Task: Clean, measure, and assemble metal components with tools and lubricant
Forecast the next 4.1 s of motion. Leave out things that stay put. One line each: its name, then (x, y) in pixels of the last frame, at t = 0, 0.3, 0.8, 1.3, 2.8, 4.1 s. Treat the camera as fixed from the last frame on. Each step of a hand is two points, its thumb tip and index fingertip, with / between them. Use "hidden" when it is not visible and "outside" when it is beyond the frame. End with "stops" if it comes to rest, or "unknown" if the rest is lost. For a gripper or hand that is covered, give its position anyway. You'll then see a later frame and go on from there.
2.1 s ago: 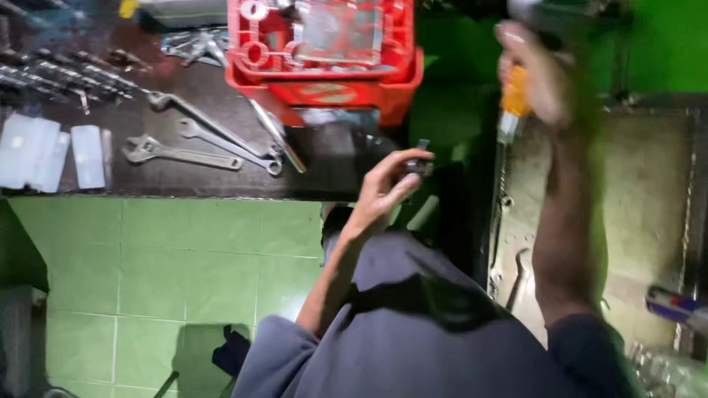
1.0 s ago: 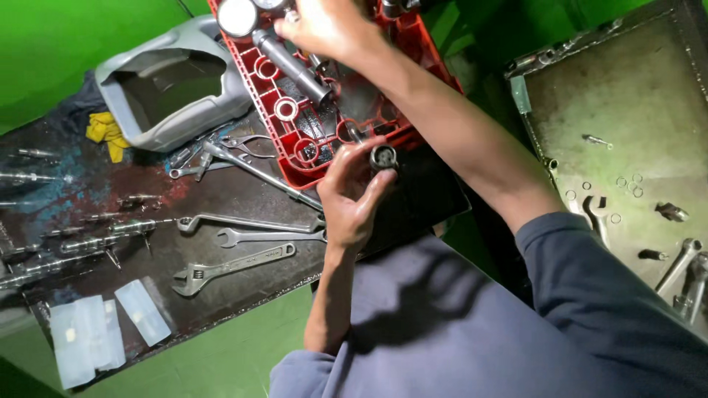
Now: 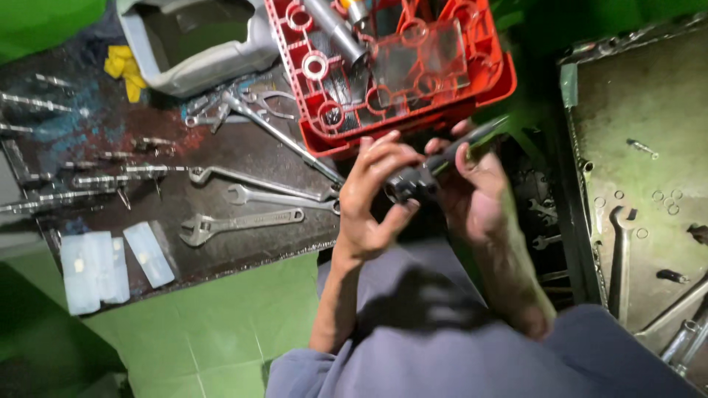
black fuel injector body: (437, 164) (475, 206) (500, 224) (570, 183) outside hidden
small round metal valve plate: hidden hidden (367, 194) (427, 207) (637, 203) (394, 165)
left hand: (418, 205)/(410, 155) (326, 160)/(362, 138) (337, 164)/(379, 147) (415, 184)/(438, 175) (610, 177)/(643, 177) (408, 211)/(381, 156)
right hand: (466, 145)/(454, 134) (450, 211)/(445, 195) (501, 233)/(560, 184) (555, 193)/(567, 175) (645, 206)/(655, 194) (397, 165)/(393, 165)

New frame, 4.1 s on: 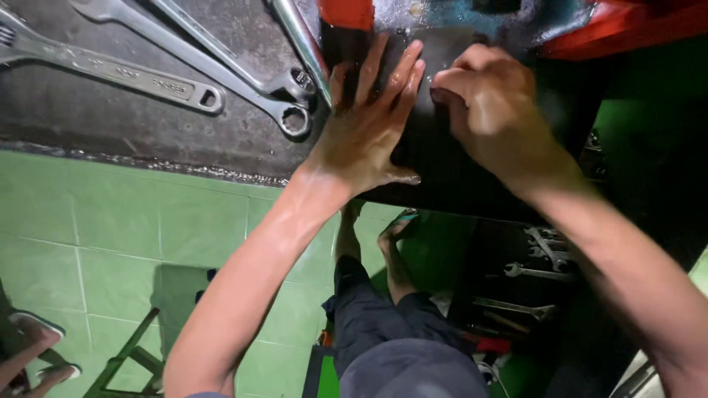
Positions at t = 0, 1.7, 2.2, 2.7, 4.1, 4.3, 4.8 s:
small round metal valve plate: (436, 91) hidden hidden hidden (428, 126) hidden hidden
left hand: (414, 185)/(420, 62) (409, 177)/(408, 49) (409, 177)/(410, 51) (413, 175)/(412, 45) (415, 172)/(413, 41) (410, 172)/(415, 46) (410, 169)/(413, 45)
right hand: (442, 93)/(434, 92) (441, 125)/(430, 111) (427, 126)/(427, 110) (451, 114)/(450, 99) (433, 144)/(421, 117) (423, 122)/(430, 108) (420, 115)/(428, 95)

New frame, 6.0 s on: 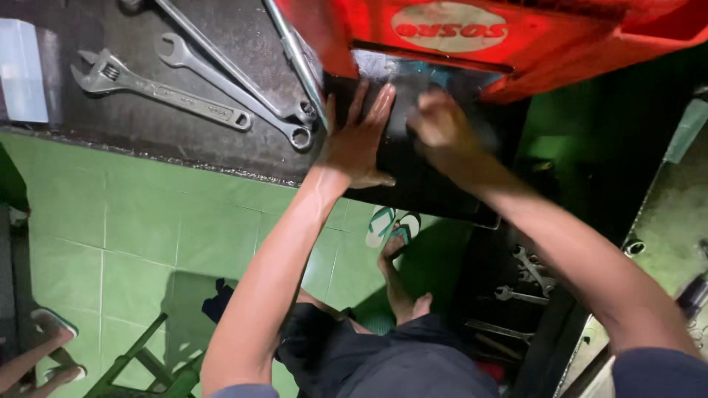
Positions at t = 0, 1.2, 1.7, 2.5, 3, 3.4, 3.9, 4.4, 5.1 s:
small round metal valve plate: hidden hidden (408, 151) (484, 188) (649, 266) outside hidden hidden hidden
left hand: (391, 183)/(391, 93) (389, 185)/(392, 91) (395, 181)/(392, 86) (389, 187)/(393, 91) (527, 256)/(555, 210) outside outside outside outside
right hand: (405, 134)/(409, 131) (418, 134)/(420, 127) (401, 162)/(403, 146) (481, 190)/(485, 181) (649, 266)/(652, 259) outside outside outside outside

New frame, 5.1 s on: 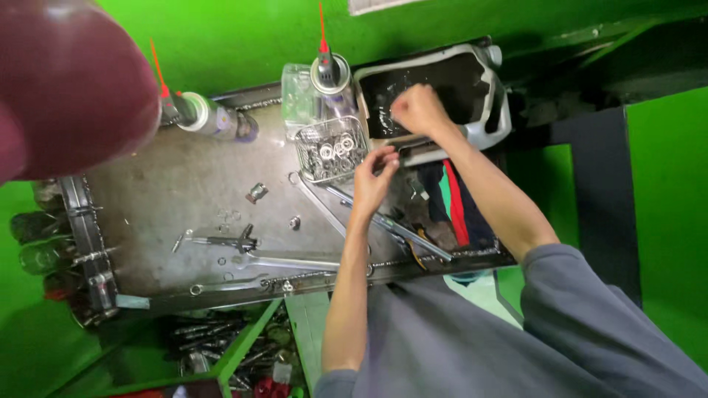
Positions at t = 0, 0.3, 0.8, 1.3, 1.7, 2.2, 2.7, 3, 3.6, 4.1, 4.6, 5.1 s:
small round metal valve plate: hidden (363, 145) (275, 200) (226, 215) (218, 208) (219, 208) (212, 223) (205, 232) (205, 235) (191, 243) (159, 254) (129, 265)
left hand: (396, 162)/(391, 148) (358, 152)/(362, 143) (271, 202)/(280, 200) (206, 222)/(222, 218) (209, 216)/(222, 212) (208, 218)/(219, 213) (200, 232)/(216, 228) (189, 242)/(208, 235) (182, 248)/(201, 241) (168, 262)/(188, 267) (129, 266)/(146, 274) (107, 281)/(122, 285)
right hand: (396, 112)/(391, 114) (362, 139)/(362, 139) (276, 206)/(271, 191) (240, 219)/(233, 201) (228, 216)/(223, 200) (228, 214)/(222, 199) (224, 228)/(216, 215) (218, 237)/(210, 225) (219, 232)/(215, 219) (212, 236)/(205, 228) (181, 240)/(172, 232) (150, 264)/(142, 251)

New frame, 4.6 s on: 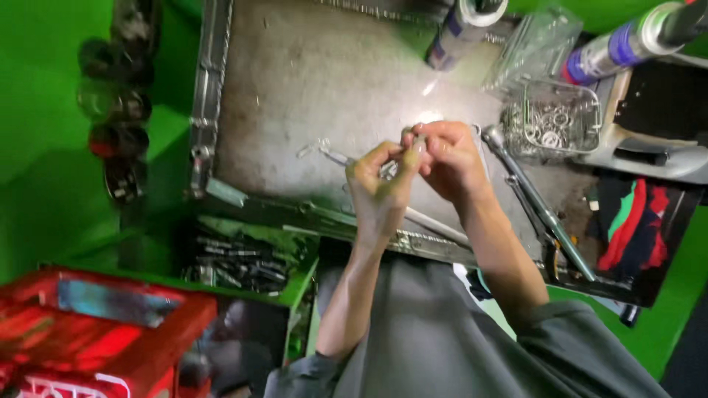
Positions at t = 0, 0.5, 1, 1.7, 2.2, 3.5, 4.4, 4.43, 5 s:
black fuel injector body: (345, 161) (345, 161) (345, 161) (345, 161) (345, 161) (372, 171) (377, 179) (378, 178) (386, 182)
small round metal valve plate: (419, 144) (410, 141) (430, 132) (440, 113) (437, 117) (455, 126) (385, 176) stops
left hand: (421, 141)/(423, 161) (407, 149)/(407, 162) (425, 134)/(425, 155) (434, 116)/(435, 137) (433, 120)/(433, 139) (366, 183)/(385, 167) (394, 193)/(378, 165) (394, 193)/(379, 165) (399, 193)/(383, 168)
right hand: (426, 138)/(415, 125) (415, 151)/(407, 131) (431, 146)/(425, 125) (439, 130)/(439, 111) (435, 133)/(437, 113) (452, 137)/(461, 123) (385, 192)/(391, 178) (385, 193)/(391, 177) (391, 188)/(393, 178)

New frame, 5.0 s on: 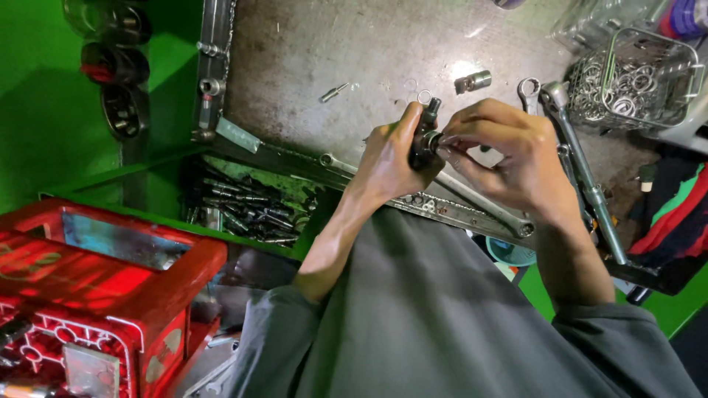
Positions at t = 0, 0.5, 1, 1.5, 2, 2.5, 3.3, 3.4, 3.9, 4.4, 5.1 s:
black fuel injector body: (425, 142) (390, 183) (285, 283) outside outside outside outside outside outside outside outside
dial gauge with orange sleeve: (20, 389) (20, 389) (20, 389) (20, 389) (27, 392) (34, 348) (118, 366) (117, 362) (127, 355) (106, 370) (137, 368)
small round metal valve plate: (438, 142) (316, 275) (222, 377) outside outside outside hidden hidden hidden outside hidden
left hand: (441, 156)/(427, 124) (404, 189)/(385, 168) (305, 291)/(273, 282) outside outside outside outside outside outside outside outside
right hand: (440, 151)/(444, 140) (405, 193)/(399, 190) (282, 338)/(262, 329) outside outside outside outside outside outside outside outside

